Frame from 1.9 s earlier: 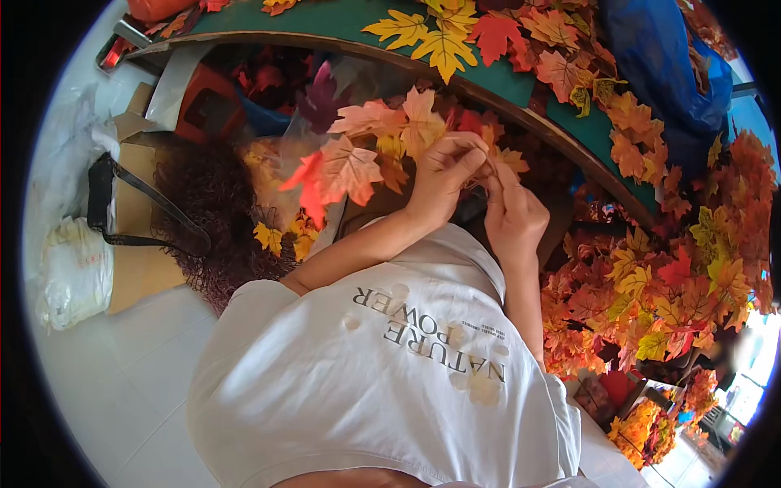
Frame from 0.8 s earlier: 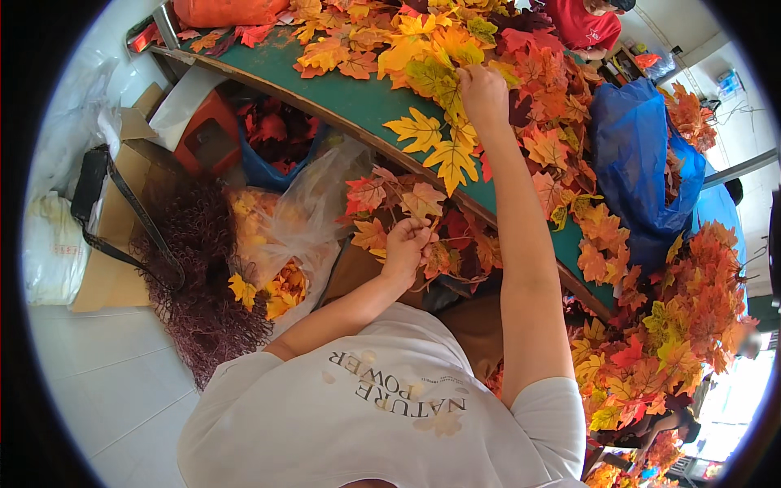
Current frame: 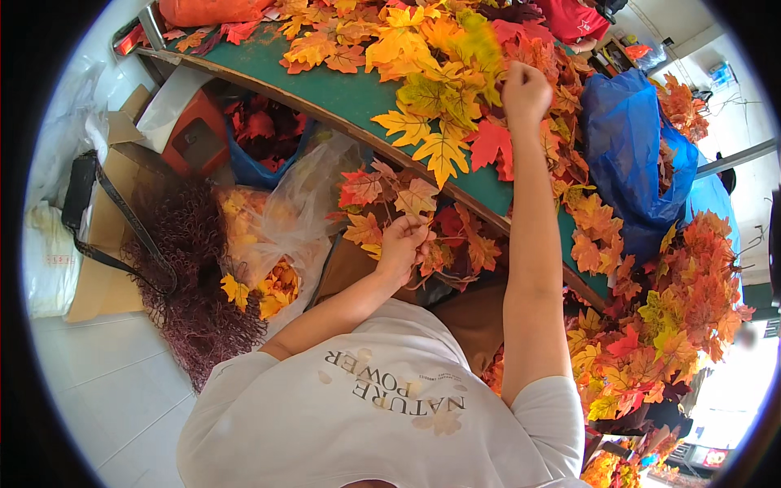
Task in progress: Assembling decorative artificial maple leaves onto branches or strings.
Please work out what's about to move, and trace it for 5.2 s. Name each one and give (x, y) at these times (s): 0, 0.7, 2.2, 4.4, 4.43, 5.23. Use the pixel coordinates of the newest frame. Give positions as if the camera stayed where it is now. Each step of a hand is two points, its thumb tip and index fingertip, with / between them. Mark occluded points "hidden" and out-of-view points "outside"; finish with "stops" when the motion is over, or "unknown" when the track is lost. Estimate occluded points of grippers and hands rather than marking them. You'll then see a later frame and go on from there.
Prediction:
maple leaf garland on brown vine: (412, 217) (439, 223) (431, 229) (446, 243) (447, 242) (406, 239)
yellow-green maple leaf sprig: (478, 49) (468, 212) (487, 263) (478, 255) (478, 255) (442, 214)
left hand: (426, 225)/(426, 221) (442, 238)/(443, 229) (464, 262)/(462, 251) (458, 257)/(458, 259) (458, 256)/(457, 258) (439, 226)/(437, 223)
right hand: (511, 65)/(506, 71) (461, 239)/(463, 239) (473, 263)/(471, 264) (462, 262)/(456, 265) (461, 261)/(456, 267) (464, 299)/(454, 283)

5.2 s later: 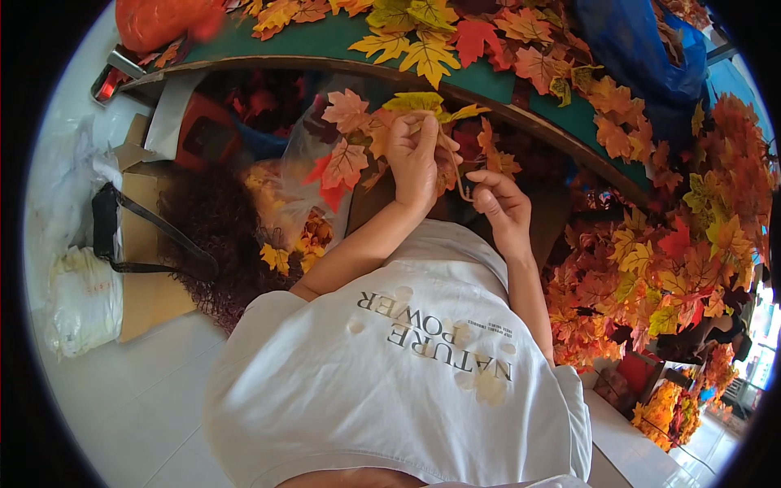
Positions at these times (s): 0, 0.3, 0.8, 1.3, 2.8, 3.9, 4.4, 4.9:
maple leaf garland on brown vine: (403, 140) (418, 128) (403, 128) (408, 120) (411, 119) (411, 118) (416, 120) (424, 126)
yellow-green maple leaf sprig: (433, 107) (441, 116) (384, 119) (402, 105) (393, 119) (396, 120) (396, 127) (404, 131)
yellow maple leaf sprig: (430, 54) (430, 54) (430, 54) (407, 22) (471, 115) (473, 114) (475, 128) (463, 108)
left hand: (433, 119)/(432, 118) (451, 137)/(459, 139) (429, 139)/(433, 141) (438, 128)/(444, 126) (455, 144)/(447, 124) (456, 144)/(451, 125) (453, 145)/(448, 134) (440, 134)/(445, 132)
right hand: (480, 191)/(468, 179) (504, 174)/(491, 165) (477, 79)/(465, 65) (432, 18)/(424, 10) (473, 134)/(468, 132) (467, 140)/(467, 135) (462, 147)/(461, 138) (482, 153)/(473, 150)

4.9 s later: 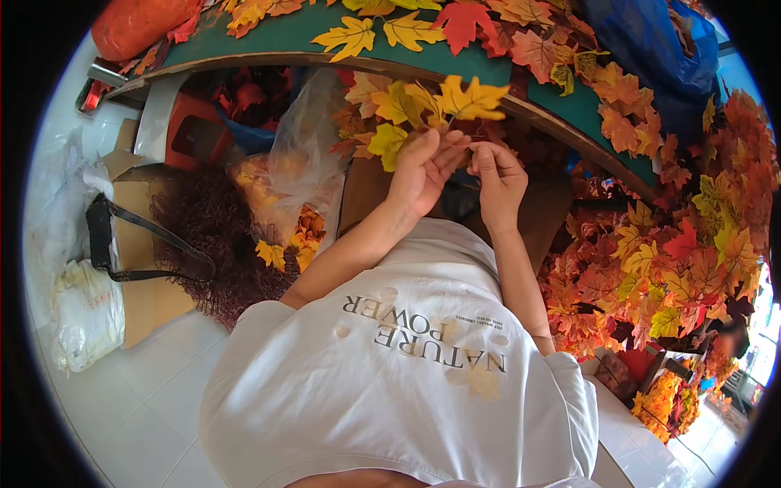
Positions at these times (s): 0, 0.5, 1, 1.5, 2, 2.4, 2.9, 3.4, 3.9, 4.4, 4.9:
maple leaf garland on brown vine: (415, 122) (436, 123) (425, 119) (416, 114) (423, 114) (420, 113) (416, 118) (420, 117) (422, 116) (410, 117) (424, 109)
yellow-green maple leaf sprig: (393, 128) (426, 130) (399, 121) (400, 115) (408, 114) (409, 113) (408, 114) (409, 114) (404, 113) (400, 113) (395, 112)
yellow maple leaf sprig: (458, 100) (477, 100) (446, 101) (417, 87) (443, 81) (442, 83) (438, 90) (439, 89) (411, 104) (364, 105) (442, 60)
orange and pink maple leaf sprig: hidden hidden (531, 10) (527, 17) (615, 37) (503, 116) (490, 114) (491, 114) (486, 124) (457, 117) (463, 121)
left hand: (433, 131)/(438, 126) (452, 145)/(464, 148) (434, 144)/(438, 140) (426, 132)/(429, 127) (442, 135)/(448, 129) (449, 140)/(453, 132) (450, 141)/(453, 134) (452, 143)/(453, 135) (450, 142)/(448, 132) (416, 117)/(416, 120) (426, 125)/(434, 120)
right hand: (479, 150)/(469, 147) (489, 151)/(493, 147) (463, 176)/(461, 160) (547, 25)/(560, 28) (615, 50)/(605, 43) (485, 136)/(487, 130) (476, 140)/(476, 136) (479, 141)/(478, 137) (470, 148)/(473, 142) (456, 160)/(453, 150) (477, 152)/(481, 134)

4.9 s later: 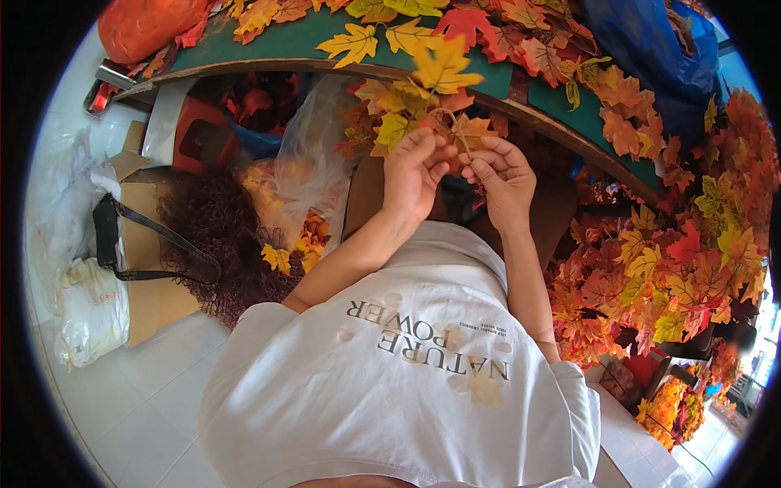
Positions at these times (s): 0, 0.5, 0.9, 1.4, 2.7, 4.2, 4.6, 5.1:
maple leaf garland on brown vine: (425, 116) (404, 125) (408, 121) (395, 117) (385, 117) (405, 127) (400, 124) (411, 126)
yellow-green maple leaf sprig: (397, 120) (380, 129) (367, 137) (352, 147) (343, 146) (373, 146) stops
yellow maple leaf sprig: (442, 67) (362, 98) (324, 88) (337, 92) (332, 93) (404, 86) stops
orange and pink maple leaf sprig: (464, 128) (420, 114) (376, 96) (382, 101) (375, 100) (443, 121) (443, 120) hidden
red and dark purple maple leaf sprig: (466, 22) (466, 22) (466, 22) (466, 22) (479, 18) (472, 118) (469, 116) (471, 131)
left hand: (426, 132)/(435, 127) (443, 152)/(451, 148) (389, 125)/(389, 107) (391, 122)/(390, 106) (384, 117)/(385, 108) (456, 154)/(453, 133) stops
right hand: (477, 158)/(481, 140) (479, 149)/(479, 122) (615, 100)/(615, 94) (556, 30)/(562, 30) outside (472, 142)/(471, 138) (479, 140)/(467, 142) (465, 150)/(460, 158)

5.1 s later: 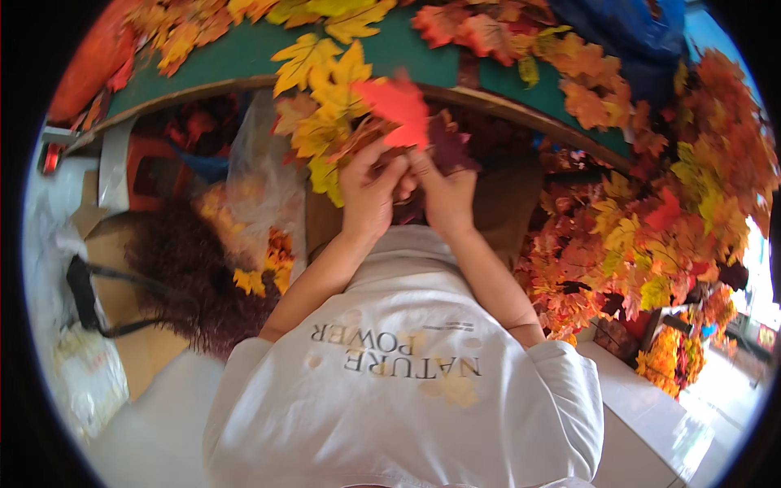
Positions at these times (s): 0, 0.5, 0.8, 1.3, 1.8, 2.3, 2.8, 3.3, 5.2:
maple leaf garland on brown vine: (354, 134) (369, 132) (363, 131) (370, 127) (370, 133) (376, 128) (372, 136) (380, 132) (383, 163)
yellow-green maple leaf sprig: (321, 165) (324, 154) (325, 152) (332, 144) (339, 155) (347, 146) hidden hidden hidden
yellow maple leaf sprig: (339, 91) (350, 87) (355, 85) (374, 78) (387, 89) (377, 87) hidden hidden hidden
red and dark purple maple leaf sprig: (421, 124) (426, 133) (423, 136) (426, 135) (440, 145) (428, 143) (323, 143) (343, 112) (277, 107)
left hand: (402, 158)/(401, 139) (399, 157)/(403, 144) (398, 156)/(405, 144) (398, 161)/(407, 144) (405, 166)/(417, 155) (410, 166)/(409, 153) (352, 147)/(360, 141) (366, 139)/(378, 126) (348, 116)/(352, 118)
right hand: (416, 150)/(412, 159) (414, 155)/(410, 163) (408, 159)/(405, 167) (409, 159)/(409, 167) (419, 167)/(416, 170) (416, 183)/(419, 177) (513, 1)/outside outside (700, 225)/(691, 253)

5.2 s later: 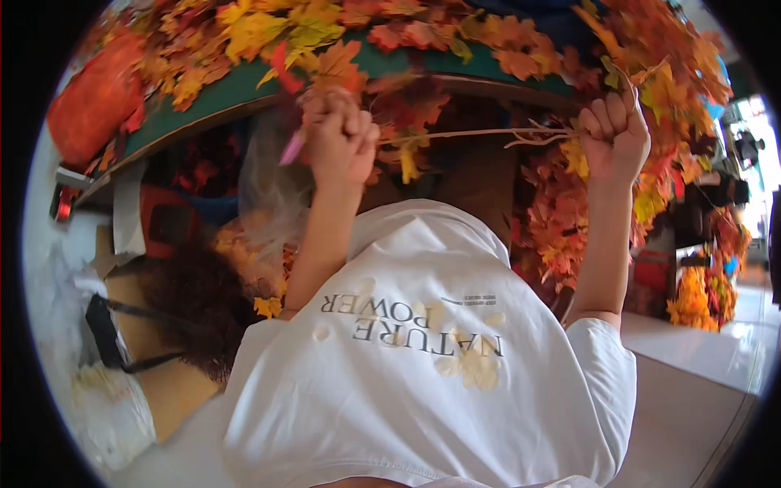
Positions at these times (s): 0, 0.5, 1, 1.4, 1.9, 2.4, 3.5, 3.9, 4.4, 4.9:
maple leaf garland on brown vine: (366, 110) (347, 131) (409, 97) (389, 104) (373, 113) (388, 110) (384, 113) (349, 104) (352, 120) (320, 120)
yellow-green maple leaf sprig: hidden (344, 136) (347, 136) (349, 136) (352, 135) (365, 134) (364, 133) (360, 142) (356, 152) (314, 153)
red and dark purple maple leaf sprig: (288, 104) (253, 75) (380, 53) (396, 70) (389, 76) (415, 83) (424, 94) (318, 99) (321, 135) (272, 137)
orange maple leaf sprig: (628, 67) (715, 253) (654, 345) (499, 89) (438, 106) (457, 120) (462, 130) (381, 86) (367, 108) (316, 102)
left hand: (339, 94)/(342, 94) (286, 97)/(304, 85) (399, 124)/(405, 97) (432, 130)/(427, 103) (420, 130)/(416, 107) (434, 144)/(428, 114) (428, 142)/(423, 122) (384, 116)/(371, 110) (403, 141)/(403, 140) (362, 131)/(362, 129)
right hand: (623, 91)/(627, 114) (708, 279)/(698, 283) (649, 345)/(650, 341) (510, 125)/(511, 117) (436, 127)/(429, 129) (446, 134)/(428, 133) (441, 140)/(433, 144) (417, 159)/(403, 153) (433, 163)/(419, 135) (468, 94)/(461, 77)

